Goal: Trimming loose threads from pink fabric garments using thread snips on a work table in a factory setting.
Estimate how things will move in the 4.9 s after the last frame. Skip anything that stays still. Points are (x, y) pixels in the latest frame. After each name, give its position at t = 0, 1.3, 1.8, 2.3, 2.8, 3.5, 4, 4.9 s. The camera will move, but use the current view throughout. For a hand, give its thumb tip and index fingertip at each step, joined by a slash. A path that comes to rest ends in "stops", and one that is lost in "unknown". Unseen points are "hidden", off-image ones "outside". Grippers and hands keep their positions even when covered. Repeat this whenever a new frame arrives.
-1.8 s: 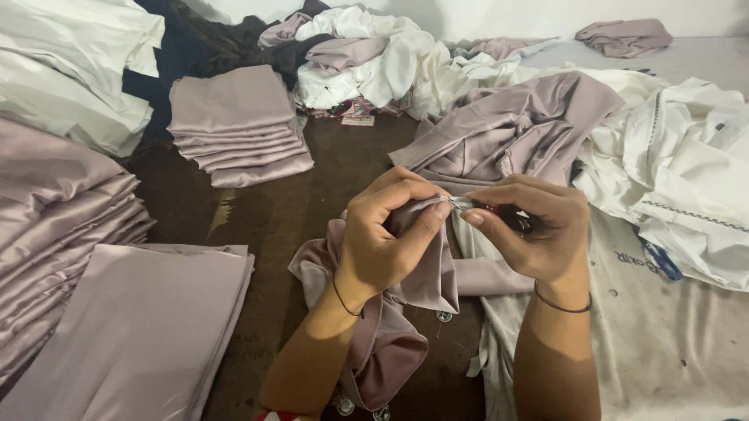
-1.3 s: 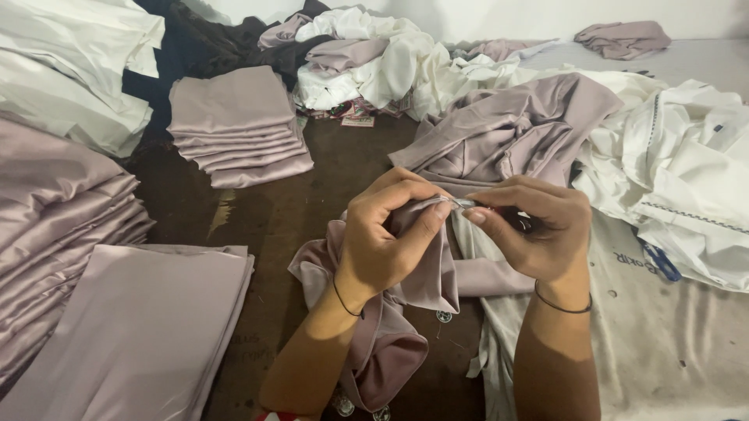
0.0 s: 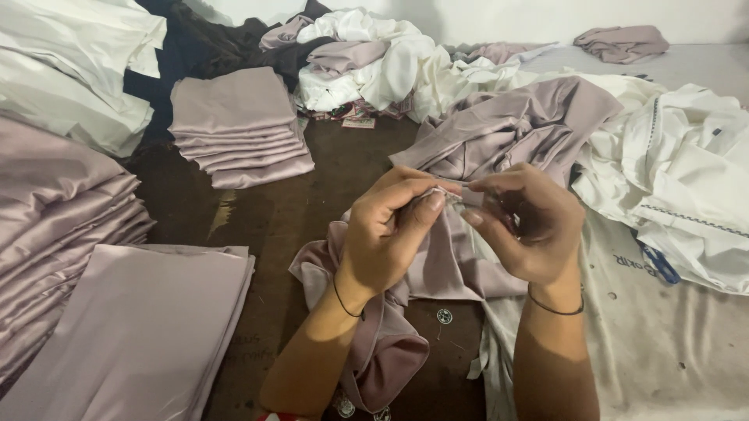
pink satin garment: (419, 263) (423, 265) (432, 268) (430, 271) (436, 277) (434, 286) stops
red-handled metal thread snips: (494, 207) (532, 200) (542, 196) (531, 203) (507, 224) (508, 230) stops
left hand: (441, 196)/(453, 195) (441, 195)/(451, 201) (473, 215)/(470, 200) (449, 203)/(451, 196) (464, 224)/(465, 221) (464, 227)/(469, 225) stops
right hand: (467, 206)/(474, 182) (498, 194)/(499, 208) (504, 188)/(507, 200) (523, 199)/(497, 192) (484, 233)/(478, 220) (492, 237)/(479, 233) stops

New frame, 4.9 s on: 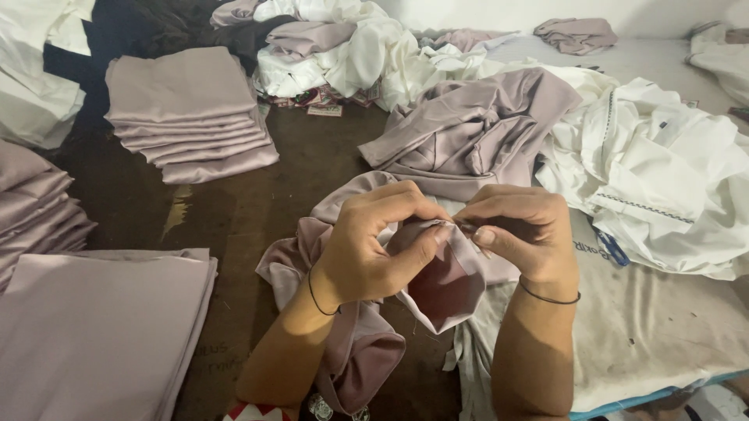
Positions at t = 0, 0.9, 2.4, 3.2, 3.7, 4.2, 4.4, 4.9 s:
pink satin garment: (419, 287) (418, 278) (405, 280) (406, 282) (415, 281) (412, 276) (409, 271) (415, 260)
red-handled metal thread snips: (489, 225) (492, 222) (465, 218) (472, 223) (471, 227) (523, 214) (507, 200) (533, 194)
left hand: (444, 226)/(452, 224) (439, 220)/(440, 231) (422, 197)/(431, 182) (425, 197)/(429, 189) (421, 200)/(437, 185) (426, 199)/(429, 182) (422, 195)/(425, 178) (426, 203)/(433, 190)
right hand: (470, 232)/(460, 223) (450, 224)/(456, 211) (434, 222)/(450, 195) (442, 222)/(460, 203) (450, 224)/(460, 208) (478, 218)/(498, 178) (454, 228)/(462, 190) (503, 183)/(500, 196)

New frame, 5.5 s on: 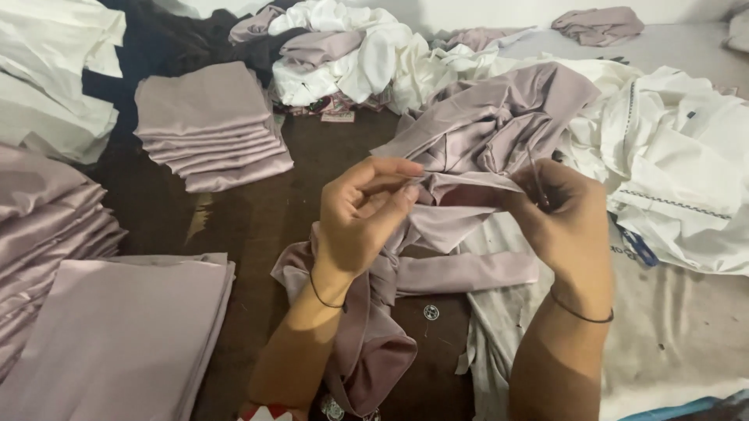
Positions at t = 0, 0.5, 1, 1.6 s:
red-handled metal thread snips: (540, 191) (508, 205) (474, 236) (482, 235)
left hand: (415, 192)/(420, 172) (406, 169)/(411, 163) (401, 171)/(404, 164) (404, 180)/(408, 177)
right hand: (500, 190)/(518, 207) (501, 164)/(495, 156) (467, 160)/(451, 168) (492, 163)/(473, 166)

